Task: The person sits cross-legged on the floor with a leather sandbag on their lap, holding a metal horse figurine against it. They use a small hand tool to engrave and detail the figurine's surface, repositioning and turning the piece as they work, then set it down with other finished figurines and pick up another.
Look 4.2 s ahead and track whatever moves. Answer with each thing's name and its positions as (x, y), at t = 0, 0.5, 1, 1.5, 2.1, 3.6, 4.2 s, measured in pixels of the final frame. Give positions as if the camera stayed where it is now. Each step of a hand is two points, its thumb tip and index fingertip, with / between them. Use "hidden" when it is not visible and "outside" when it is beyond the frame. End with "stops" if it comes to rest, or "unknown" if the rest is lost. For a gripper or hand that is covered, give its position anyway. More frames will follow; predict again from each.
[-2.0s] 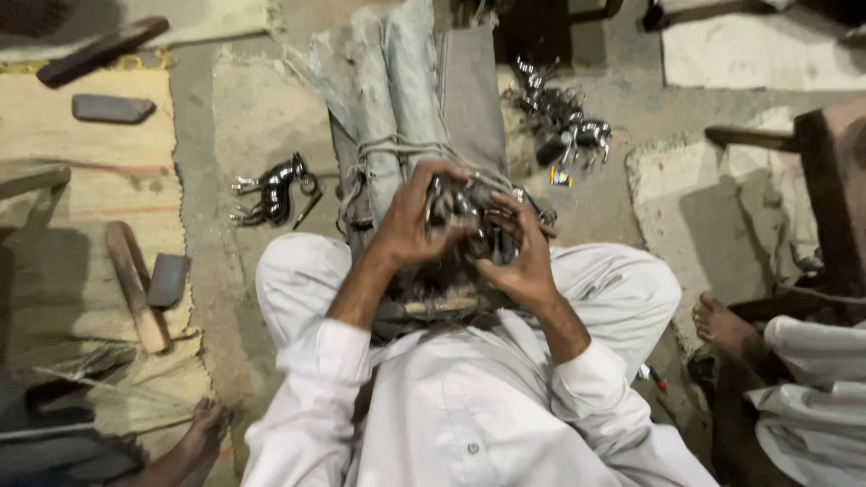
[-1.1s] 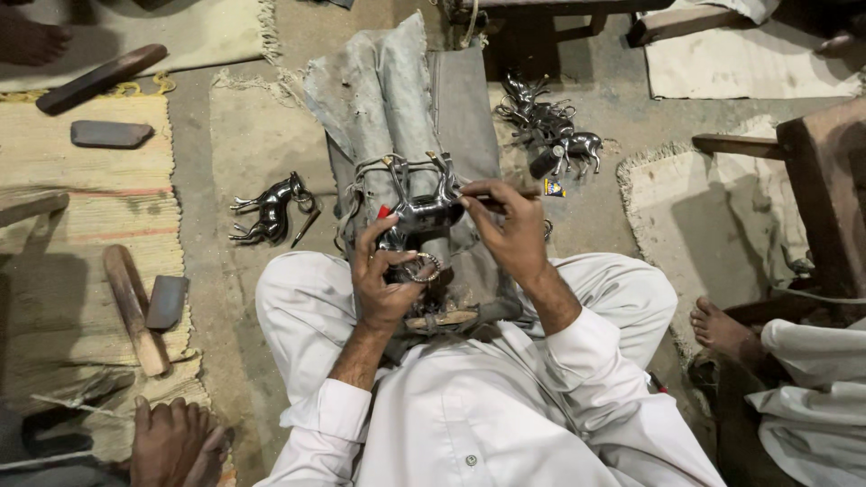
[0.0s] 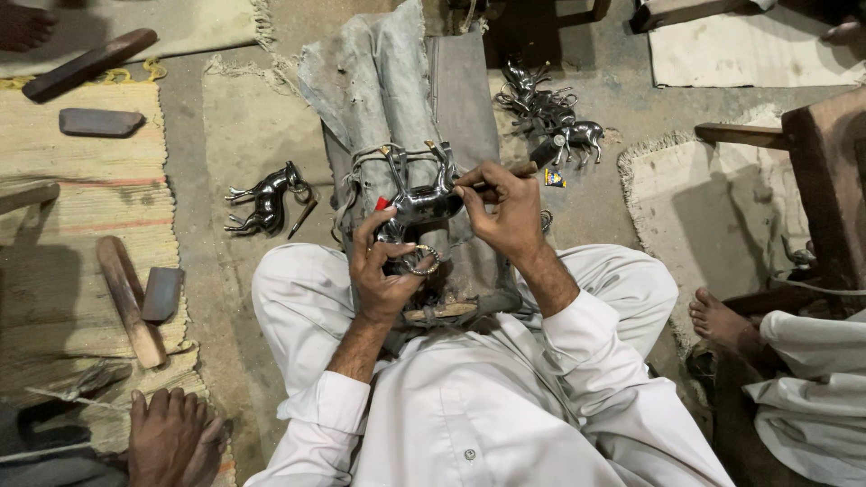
shiny metal horned animal figurine: (425, 206) (427, 207) (426, 209) (424, 208) (415, 206) (409, 209) (407, 208)
small wooden-handled engraving tool: (495, 177) (497, 194) (504, 203) (503, 211) (486, 181) (463, 204) (456, 201)
right hand: (461, 188)/(462, 183) (467, 198)/(464, 192) (469, 208)/(468, 203) (471, 222)/(465, 217) (449, 185)/(451, 180) (425, 207)/(426, 197) (419, 204)/(420, 195)

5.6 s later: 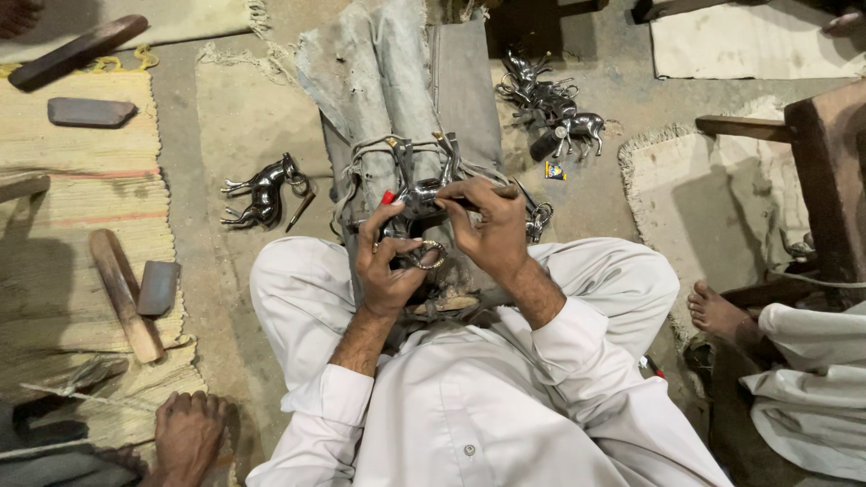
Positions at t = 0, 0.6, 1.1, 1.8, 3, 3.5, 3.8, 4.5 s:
shiny metal horned animal figurine: (425, 199) (425, 198) (409, 203) (407, 202) (407, 200) (419, 197) stops
small wooden-handled engraving tool: (479, 195) (479, 198) (447, 181) (445, 182) (448, 185) (472, 186) (469, 182) (466, 194)
right hand: (444, 202)/(443, 194) (448, 207)/(445, 199) (417, 196)/(415, 188) (419, 203)/(415, 191) (430, 207)/(419, 196) (434, 191)/(437, 180) (432, 184)/(435, 176) (432, 203)/(432, 195)

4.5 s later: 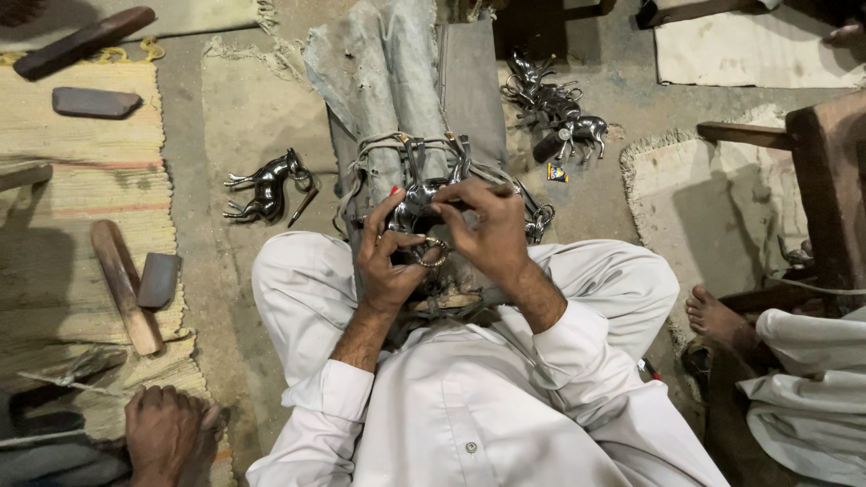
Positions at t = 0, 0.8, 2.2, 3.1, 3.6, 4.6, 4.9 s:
shiny metal horned animal figurine: (425, 199) (443, 195) (464, 200) (462, 196) (464, 200) (445, 190) (435, 193)
small wooden-handled engraving tool: (475, 198) (475, 226) (495, 238) (521, 229) (493, 249) (518, 228) (525, 222)
left hand: (438, 251)/(417, 240) (436, 264)/(413, 229) (463, 271)/(444, 237) (462, 267)/(436, 247) (372, 265)/(355, 258) (436, 225)/(407, 184) (436, 219)/(417, 177)
right hand: (441, 206)/(441, 197) (453, 239)/(466, 214) (465, 233)/(465, 225) (496, 220)/(498, 222) (470, 247)/(475, 251) (489, 226)/(467, 247) (520, 221)/(518, 215)

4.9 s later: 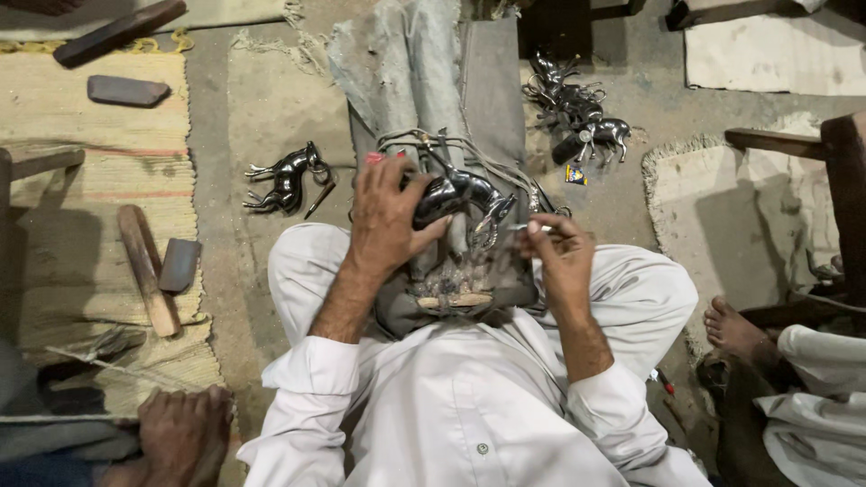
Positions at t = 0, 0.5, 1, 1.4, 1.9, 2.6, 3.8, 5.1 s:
small wooden-handled engraving tool: (537, 227) (501, 173) (504, 157) (504, 162) (508, 170) (505, 160) (538, 179) (524, 200)
right hand: (532, 226)/(530, 220) (470, 180)/(467, 171) (472, 171)/(474, 163) (475, 178)/(477, 171) (483, 188)/(482, 180) (470, 173)/(472, 164) (494, 181)/(496, 173) (491, 199)/(490, 192)

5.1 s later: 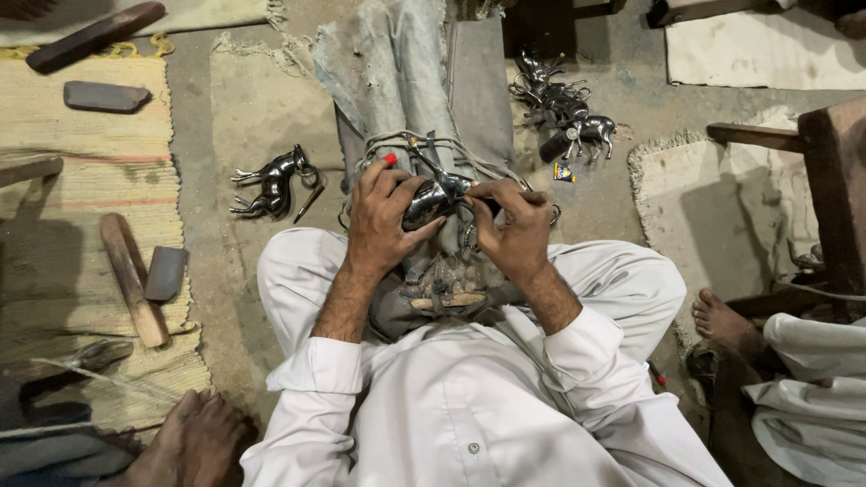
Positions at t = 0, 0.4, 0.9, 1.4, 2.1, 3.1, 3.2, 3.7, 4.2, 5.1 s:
shiny metal horned animal figurine: (433, 199) (435, 197) (438, 200) (437, 200) (436, 199) (437, 202) (436, 202) (434, 204) (435, 203) (416, 206)
small wooden-handled engraving tool: (506, 198) (514, 190) (520, 194) (512, 205) (506, 157) (504, 156) (503, 157) (499, 156) (499, 162) (463, 199)
left hand: (439, 220)/(422, 181) (438, 218)/(422, 179) (445, 221)/(425, 181) (441, 220)/(423, 182) (440, 221)/(420, 179) (439, 226)/(422, 184) (439, 227)/(421, 185) (439, 227)/(421, 184) (440, 228)/(423, 186) (434, 223)/(403, 180)
right hand: (473, 197)/(472, 190) (478, 186)/(478, 176) (483, 189)/(486, 182) (479, 203)/(478, 196) (474, 180)/(474, 174) (498, 192)/(484, 189) (496, 194)/(481, 191) (462, 175)/(464, 167) (467, 184)/(467, 178) (430, 205)/(434, 192)

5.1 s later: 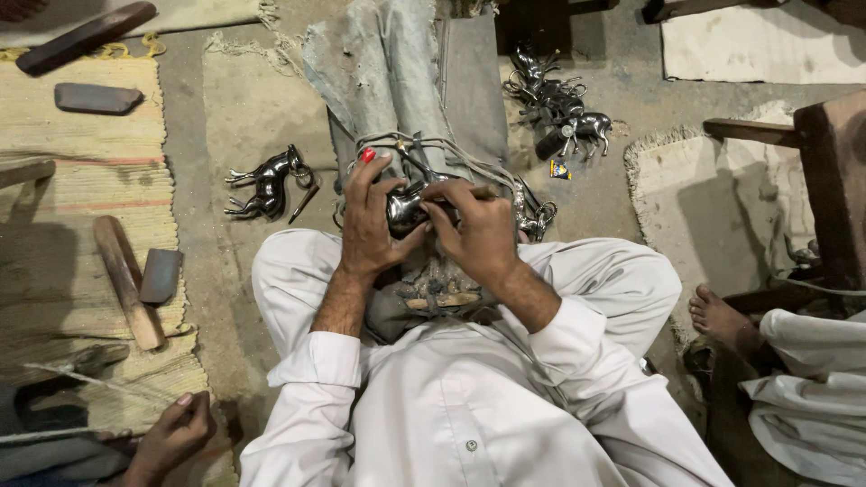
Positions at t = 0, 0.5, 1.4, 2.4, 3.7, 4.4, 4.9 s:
shiny metal horned animal figurine: (411, 206) (412, 207) (410, 203) (409, 206) (422, 197) (239, 179) (250, 183)
small wooden-handled engraving tool: (459, 198) (450, 182) (455, 190) (448, 170) (538, 192) (589, 203) (618, 158)
left hand: (430, 222)/(398, 180) (429, 222)/(406, 182) (429, 223)/(394, 174) (429, 222)/(399, 183) (431, 220)/(407, 180) (243, 163)/(199, 158) (250, 188)/(222, 171)
right hand: (426, 204)/(430, 191) (416, 192)/(420, 182) (424, 207)/(425, 198) (420, 186)/(421, 178) (516, 186)/(509, 196) (564, 178)/(558, 176) (594, 121)/(592, 134)

